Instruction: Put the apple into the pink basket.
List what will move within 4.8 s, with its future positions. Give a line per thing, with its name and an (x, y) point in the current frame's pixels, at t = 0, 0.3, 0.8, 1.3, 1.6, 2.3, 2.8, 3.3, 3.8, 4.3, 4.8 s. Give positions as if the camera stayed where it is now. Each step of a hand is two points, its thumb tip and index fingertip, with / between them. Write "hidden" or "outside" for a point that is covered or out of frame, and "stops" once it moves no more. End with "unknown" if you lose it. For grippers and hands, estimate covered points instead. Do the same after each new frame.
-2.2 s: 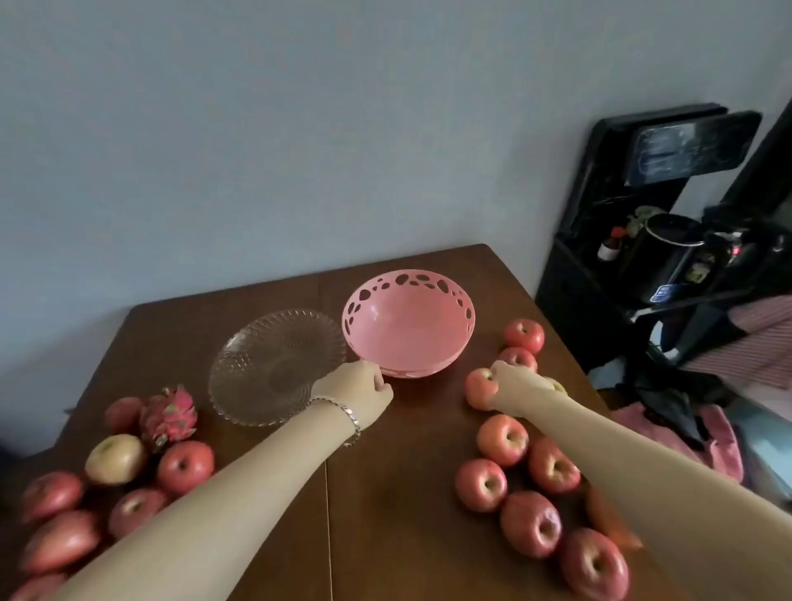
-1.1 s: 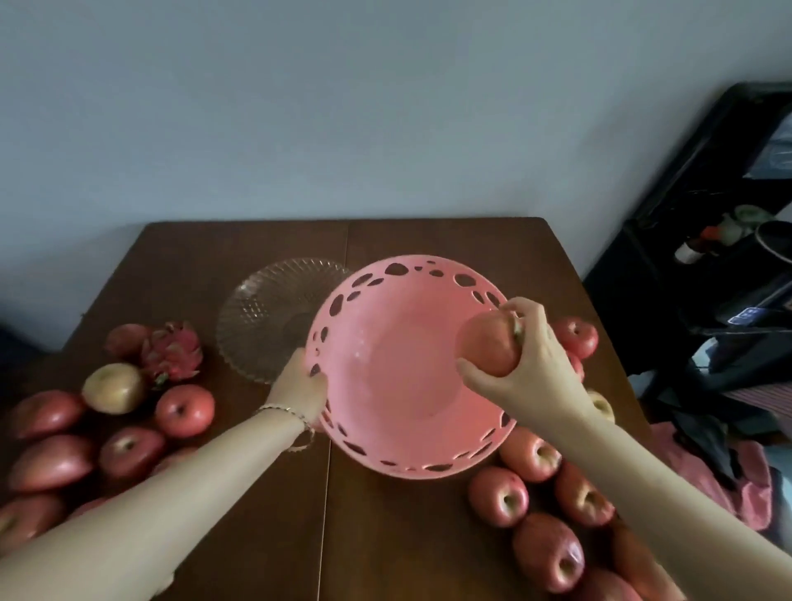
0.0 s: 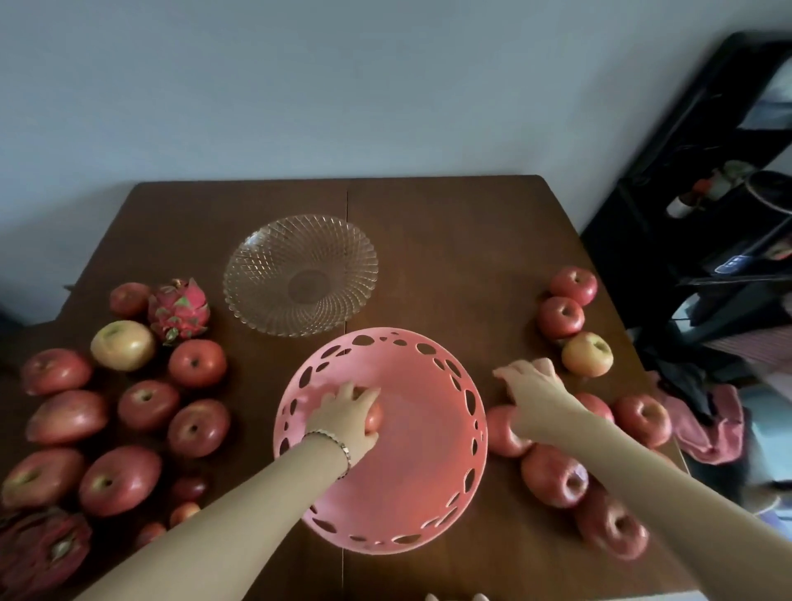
orange-red apple: (364, 413) (358, 409) (356, 402) (353, 397) (354, 395) (358, 403) stops
red apple: (506, 430) (501, 430) (409, 405) (420, 398) (427, 400) (416, 408) stops
orange-red apple: (540, 388) (540, 388) (540, 388) (540, 388) (531, 391) (412, 472) (370, 476) (361, 467) (361, 469) (361, 461) (373, 473)
dark red apple: (553, 475) (553, 475) (553, 475) (553, 475) (553, 475) (546, 469) (480, 432) (412, 460) (413, 454) (413, 455) (420, 457)
left hand: (375, 432)/(379, 382) (374, 430)/(360, 387) (375, 419)/(351, 379) (403, 416)/(421, 379) (418, 408)/(429, 369) (434, 466)/(405, 438) (384, 466)/(360, 435) (367, 454)/(353, 431) (374, 450)/(326, 390) (370, 434)/(332, 390) (388, 444)/(375, 379)
right hand: (515, 407)/(491, 362) (501, 450)/(484, 397) (401, 435)/(409, 386) (476, 371)/(471, 340) (521, 418)/(524, 359) (552, 508)/(527, 422) (481, 478)/(466, 391) (418, 474)/(394, 429) (394, 487)/(429, 380) (392, 473)/(423, 379) (568, 433)/(554, 389)

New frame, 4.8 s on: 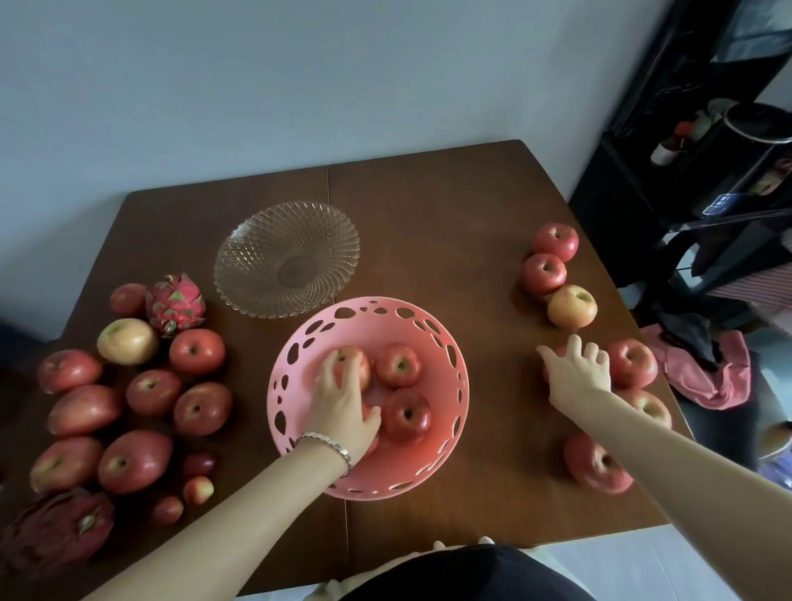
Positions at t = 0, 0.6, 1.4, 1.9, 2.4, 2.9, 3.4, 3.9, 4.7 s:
red apple with yellow top: (569, 369) (461, 401) (316, 382) (307, 395) stops
large red apple: (598, 461) (598, 461) (475, 382) (327, 444) (327, 446) (332, 450) (336, 452) (333, 451) (319, 459)
large pale orange apple: (641, 414) (641, 414) (641, 414) (641, 414) (641, 414) (641, 414) (641, 416) (473, 390) (387, 445)
left hand: (374, 404)/(357, 345) (495, 419)/(474, 370) (343, 400)/(317, 367) (333, 397)/(305, 364) (362, 444)/(364, 403) (359, 471)/(345, 405) (359, 470)/(348, 404) (357, 465)/(345, 395) (364, 499)/(337, 433)
right hand: (554, 382)/(539, 342) (482, 410)/(470, 378) (456, 421)/(460, 345) (304, 476)/(332, 410) (321, 495)/(344, 422) (457, 382)/(428, 357) (608, 426)/(587, 403) (484, 361)/(448, 370) (353, 487)/(367, 419)

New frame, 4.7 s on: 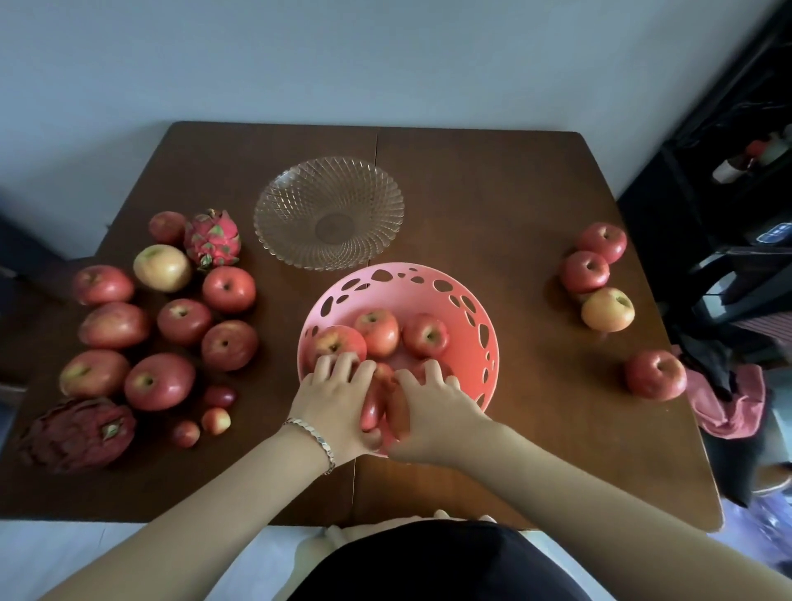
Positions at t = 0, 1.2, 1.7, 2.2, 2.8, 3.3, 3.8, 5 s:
large pale orange apple: (412, 409) (426, 422) (427, 418) (423, 416) (419, 419) stops
red apple: (656, 374) (661, 368) (536, 334) (479, 342) (456, 378) (467, 380) stops
yellow apple: (608, 310) (608, 310) (608, 310) (608, 310) (608, 310) (608, 310) (608, 308) (463, 324)
left hand: (384, 454)/(363, 389) (453, 408)/(447, 382) (457, 407)/(442, 388) (451, 399)/(435, 371) (454, 400)/(436, 369) (471, 379)/(462, 350) (468, 373)/(475, 344) (470, 310)/(456, 301)
right hand: (377, 442)/(395, 380) (618, 374)/(637, 345) (505, 363)/(512, 301) (453, 366)/(467, 319) (454, 414)/(436, 343) (519, 343)/(499, 303) (590, 327)/(602, 295) (461, 327)/(450, 292)

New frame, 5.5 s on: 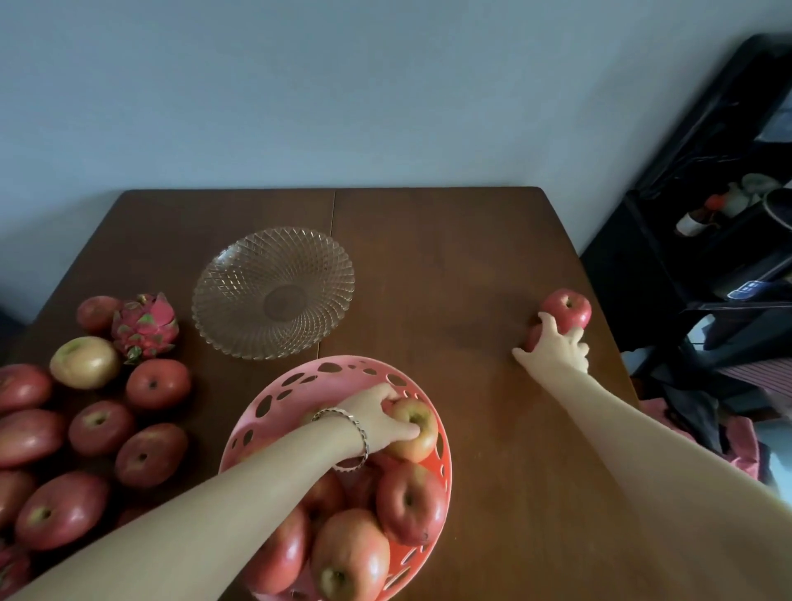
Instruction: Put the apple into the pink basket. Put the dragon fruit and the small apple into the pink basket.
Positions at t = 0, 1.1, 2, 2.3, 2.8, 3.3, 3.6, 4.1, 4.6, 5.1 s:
red apple: (544, 340) (448, 326) (309, 400) (305, 401) (306, 397) (296, 397) stops
red apple: (566, 311) (544, 316) (364, 385) (351, 398) (352, 391) (362, 386) stops
large dark dragon fruit: (11, 570) (11, 570) (11, 570) (11, 570) (11, 570) (11, 570) outside (25, 568) (76, 515) (323, 432)
left hand: (417, 426)/(405, 395) (461, 316)/(448, 304) (325, 418)/(315, 366) (321, 416)/(310, 363) (319, 417)/(313, 358) (176, 489)/(186, 477) (13, 595)/outside outside (14, 576)/outside (224, 485)/(240, 437)
right hand: (517, 351)/(541, 315) (526, 333)/(540, 298) (353, 419)/(350, 351) (351, 420)/(333, 362) (329, 406)/(332, 364) (261, 451)/(252, 431) (111, 486)/(110, 461) (25, 542)/(17, 532) outside (278, 501)/(291, 407)

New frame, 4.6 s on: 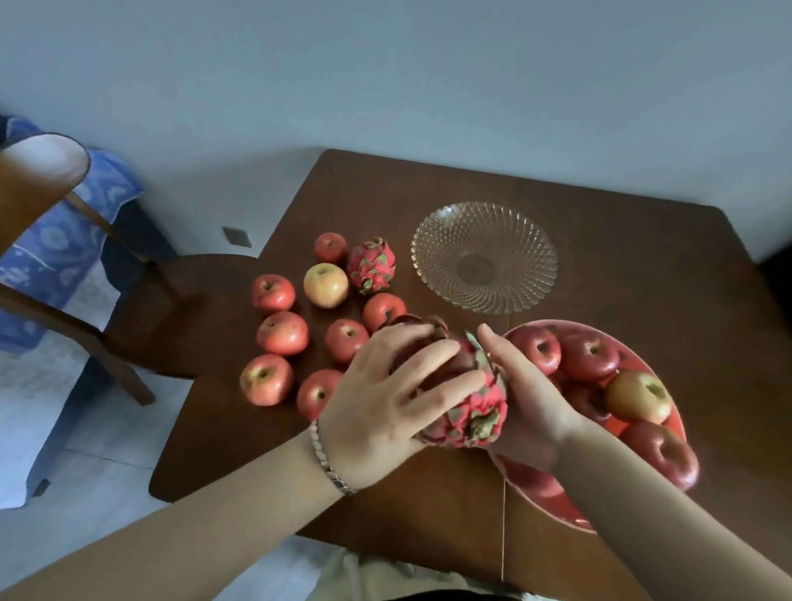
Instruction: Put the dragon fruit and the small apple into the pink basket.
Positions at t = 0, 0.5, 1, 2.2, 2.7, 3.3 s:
large dark dragon fruit: (452, 388) (594, 378) (579, 391) (595, 399) stops
small yellow-red apple: (374, 444) (374, 444) (374, 444) (575, 354) (611, 368) (646, 382)
small red apple: hidden hidden hidden (556, 398) (640, 380) (649, 415)
left hand: (463, 413)/(477, 364) (518, 401)/(523, 366) (403, 395)/(410, 376) (553, 408)/(557, 374) (573, 421)/(579, 406) (616, 395)/(639, 375)
right hand: (464, 326)/(408, 356) (577, 422)/(579, 350) (555, 393)/(555, 356) (571, 329)/(536, 342) (613, 379)/(633, 366) (628, 412)/(641, 391)

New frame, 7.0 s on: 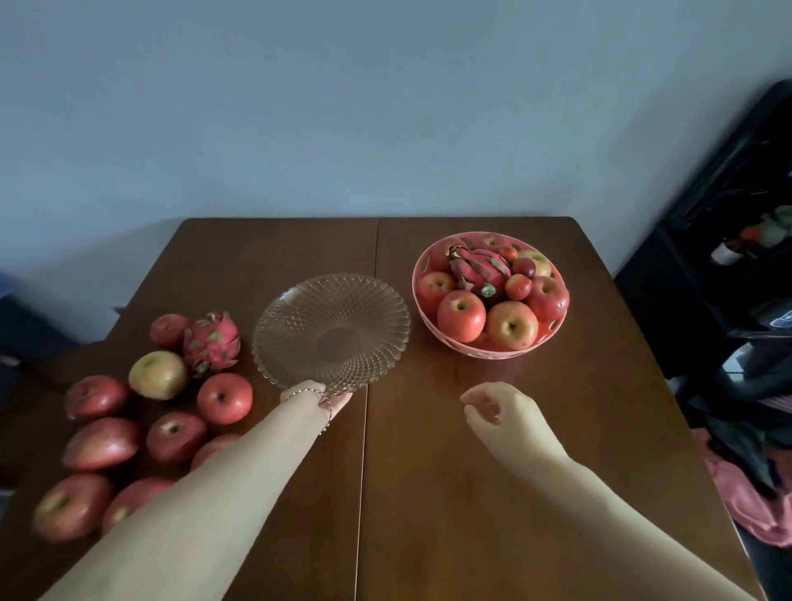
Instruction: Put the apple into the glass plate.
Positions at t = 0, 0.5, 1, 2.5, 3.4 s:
large pinkish-red apple: (136, 504) (136, 504) (136, 504) (224, 469) (333, 476)
dull red apple: (215, 452) (215, 452) (215, 452) (333, 476) (351, 414)
right hand: (467, 406)/(457, 400) (413, 464)/(402, 456) (309, 480)/(301, 470) (303, 504)/(341, 431) (340, 417)/(368, 383)

